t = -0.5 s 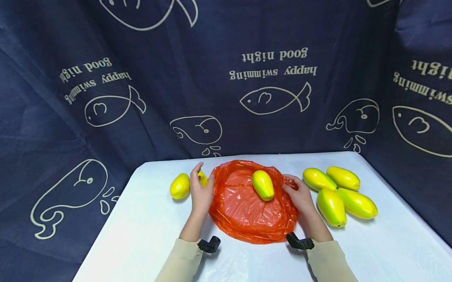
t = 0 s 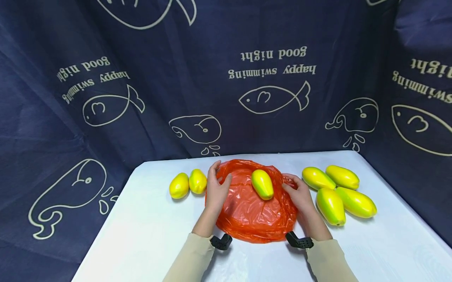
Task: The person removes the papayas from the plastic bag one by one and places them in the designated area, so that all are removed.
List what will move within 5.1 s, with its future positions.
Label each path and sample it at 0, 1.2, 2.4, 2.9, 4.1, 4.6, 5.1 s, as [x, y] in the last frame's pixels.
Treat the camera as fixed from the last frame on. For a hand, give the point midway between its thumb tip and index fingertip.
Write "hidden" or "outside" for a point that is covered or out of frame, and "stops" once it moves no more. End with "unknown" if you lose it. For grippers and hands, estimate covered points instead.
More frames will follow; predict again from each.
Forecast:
yellow-green papaya: [262, 184] [262, 184] [264, 185] [263, 185] [253, 182] [242, 181] [228, 180]
left hand: [225, 168] [255, 174] [264, 181] [264, 182] [253, 178] [242, 177] [228, 175]

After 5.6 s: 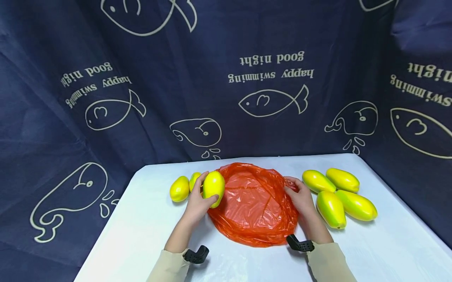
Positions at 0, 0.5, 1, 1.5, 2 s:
yellow-green papaya: [213, 189] [203, 197] [198, 203] [199, 208] hidden
left hand: [214, 184] [203, 192] [198, 199] [198, 204] unknown

